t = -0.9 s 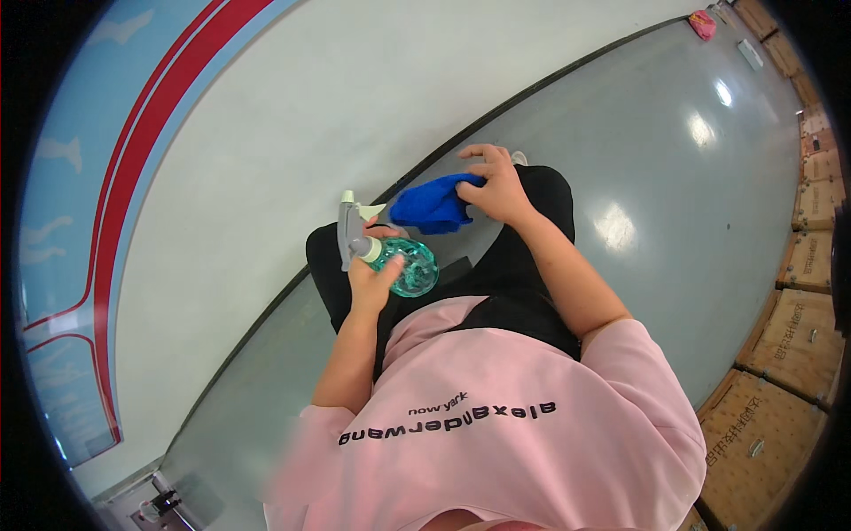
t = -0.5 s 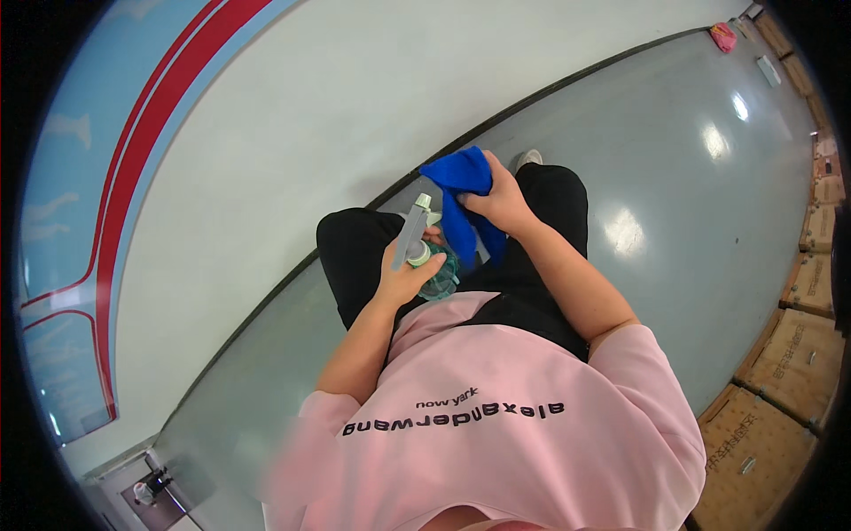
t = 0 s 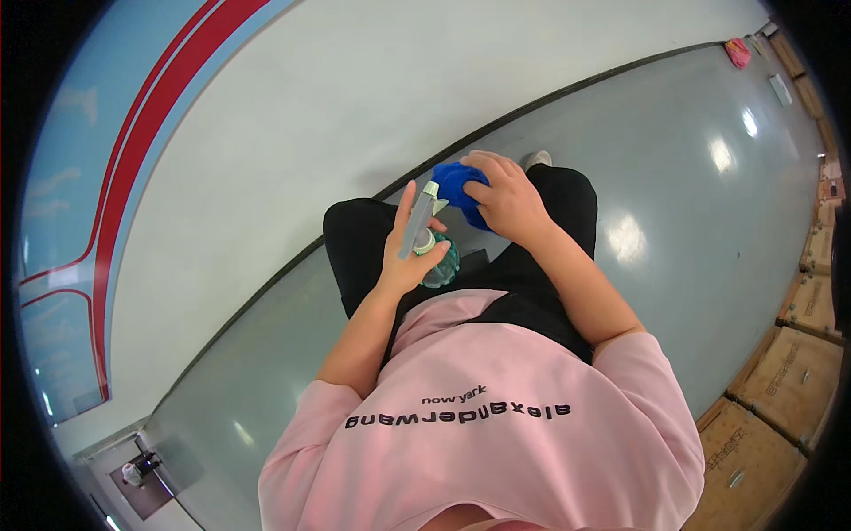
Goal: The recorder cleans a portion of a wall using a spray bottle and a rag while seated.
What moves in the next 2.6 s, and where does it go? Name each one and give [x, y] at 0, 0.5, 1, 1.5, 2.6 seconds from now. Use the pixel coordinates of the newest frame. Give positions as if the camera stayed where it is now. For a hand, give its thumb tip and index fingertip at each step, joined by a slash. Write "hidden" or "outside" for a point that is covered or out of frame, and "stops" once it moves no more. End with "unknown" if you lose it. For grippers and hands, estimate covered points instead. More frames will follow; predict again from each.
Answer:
green spray bottle: [429, 247] [433, 254] [428, 241] [403, 259] [432, 256]
blue rag: [457, 189] [481, 227] [449, 201] [449, 229] [449, 219]
left hand: [443, 245]/[413, 187] [450, 258]/[444, 193] [439, 241]/[427, 203] [403, 265]/[399, 223] [439, 244]/[436, 234]
right hand: [474, 196]/[467, 184] [485, 203]/[471, 201] [478, 213]/[464, 199] [469, 238]/[455, 226] [441, 204]/[431, 191]

